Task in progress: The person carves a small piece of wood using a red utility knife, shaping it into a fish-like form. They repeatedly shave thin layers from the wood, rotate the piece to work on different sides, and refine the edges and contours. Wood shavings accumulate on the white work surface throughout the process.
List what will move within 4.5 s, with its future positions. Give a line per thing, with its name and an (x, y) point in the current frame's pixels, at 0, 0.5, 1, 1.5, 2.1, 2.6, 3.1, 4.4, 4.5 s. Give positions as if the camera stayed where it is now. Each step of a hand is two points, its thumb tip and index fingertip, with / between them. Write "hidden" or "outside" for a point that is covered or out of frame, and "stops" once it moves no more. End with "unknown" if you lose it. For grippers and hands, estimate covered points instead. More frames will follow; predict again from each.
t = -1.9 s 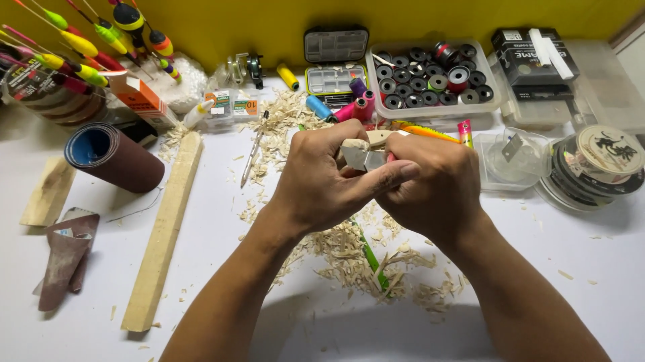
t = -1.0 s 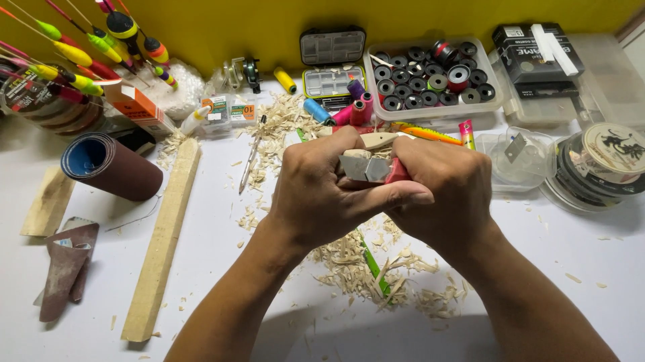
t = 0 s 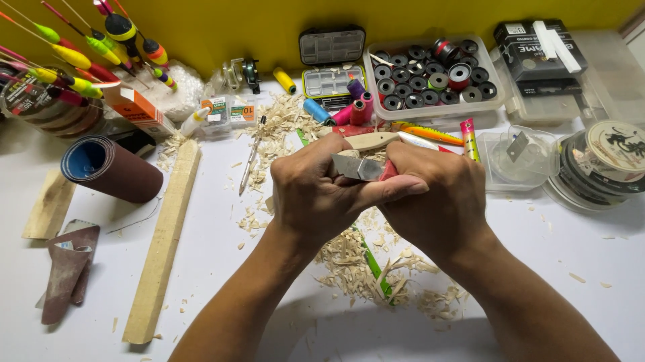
red utility knife: (384, 171) (384, 168) (385, 155) (388, 176) (385, 171) (384, 171) (379, 174) (390, 178) (390, 179)
fish-shaped wood piece with blocky tail: (347, 160) (346, 159) (345, 161) (350, 165) (342, 164) (338, 166) (336, 170) (350, 169) (350, 171)
left hand: (415, 186)/(348, 179) (413, 180)/(351, 177) (418, 170)/(358, 180) (425, 193)/(353, 194) (418, 185)/(353, 186) (417, 179)/(353, 189) (412, 176)/(356, 188) (428, 199)/(361, 194) (429, 201)/(359, 195)
right hand: (395, 164)/(409, 187) (395, 161)/(408, 184) (376, 157)/(410, 176) (398, 164)/(423, 191) (398, 162)/(414, 189) (398, 163)/(408, 191) (397, 164)/(405, 192) (409, 174)/(420, 189) (407, 173)/(421, 191)

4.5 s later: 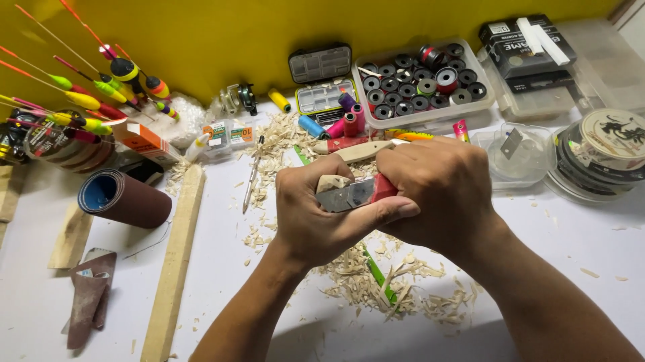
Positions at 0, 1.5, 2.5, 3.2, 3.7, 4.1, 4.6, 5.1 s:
red utility knife: (375, 189) (381, 199) (378, 162) (433, 149) (405, 181) stops
fish-shaped wood piece with blocky tail: (332, 185) (333, 195) (328, 173) (358, 158) (355, 188) (355, 183) (351, 183) (356, 189)
left hand: (408, 208)/(343, 207) (395, 220)/(343, 226) (388, 186)/(346, 200) (378, 173)/(373, 159) (424, 210)/(395, 169) (425, 206)/(383, 158) (425, 209)/(376, 150) (424, 202)/(385, 159)
right hand: (390, 182)/(405, 198) (384, 194)/(413, 201) (346, 185)/(408, 180) (373, 150)/(382, 161) (391, 173)/(432, 193) (389, 167)/(430, 193) (391, 170)/(413, 192) (394, 166)/(410, 188)

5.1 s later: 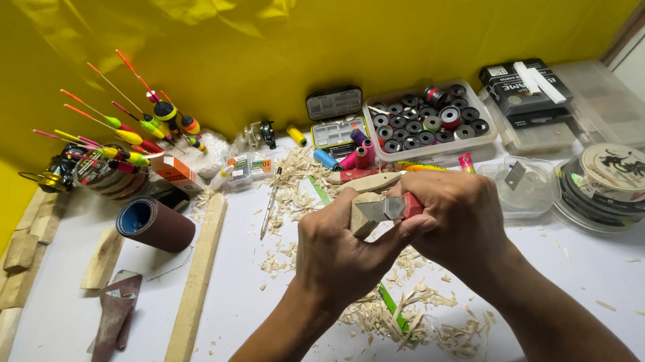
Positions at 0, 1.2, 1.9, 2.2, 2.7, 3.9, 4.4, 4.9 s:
red utility knife: (405, 206) (410, 209) (405, 212) (405, 208) (402, 200) (397, 187) (441, 173) (439, 185)
fish-shaped wood piece with blocky tail: (364, 214) (366, 209) (365, 204) (366, 201) (363, 206) (348, 207) (348, 249) (346, 252)
left hand: (424, 226)/(389, 188) (420, 235)/(377, 214) (426, 239)/(378, 190) (416, 228)/(379, 188) (413, 212)/(376, 189) (400, 201)/(362, 197) (328, 176)/(371, 209) (341, 183)/(372, 221)
right hand: (398, 195)/(413, 215) (389, 202)/(427, 220) (395, 203)/(420, 219) (388, 223)/(420, 216) (390, 222)/(421, 210) (415, 199)/(419, 211) (403, 165)/(397, 202) (392, 190)/(386, 213)

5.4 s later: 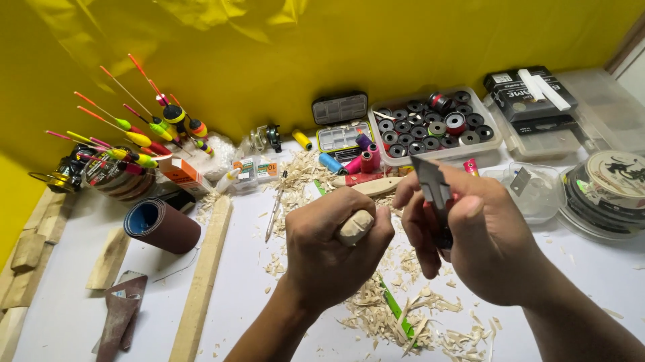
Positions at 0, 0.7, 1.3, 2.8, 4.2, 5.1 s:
red utility knife: (438, 206) (381, 231) (405, 215) (400, 244) (385, 254) (384, 256)
fish-shaped wood piece with blocky tail: (355, 228) (341, 220) (294, 221) (361, 240) (351, 237) (356, 236)
left hand: (384, 207)/(372, 228) (359, 211)/(355, 221) (222, 189)/(250, 185) (350, 240)/(365, 232) (370, 253)/(369, 230) (366, 248)/(373, 237)
right hand: (472, 202)/(398, 213) (394, 234)/(423, 267) (357, 260)/(360, 223) (387, 244)/(392, 206) (369, 254)/(372, 230) (373, 260)/(382, 246)

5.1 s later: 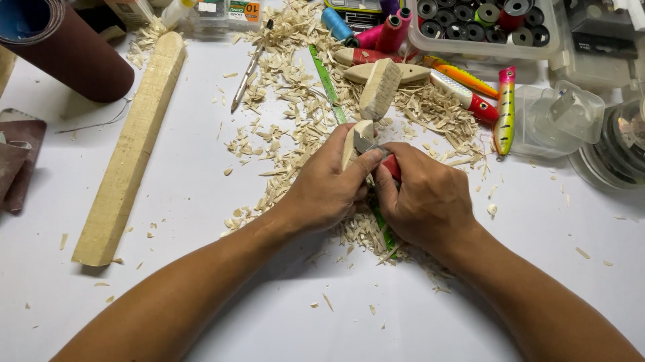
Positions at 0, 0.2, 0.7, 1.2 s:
left hand: (375, 145)/(382, 134) (375, 143)/(375, 143) (386, 182)/(380, 135) (381, 160)/(378, 140)
right hand: (375, 163)/(385, 150) (379, 159)/(388, 152) (377, 161)/(380, 150) (377, 164)/(385, 165)

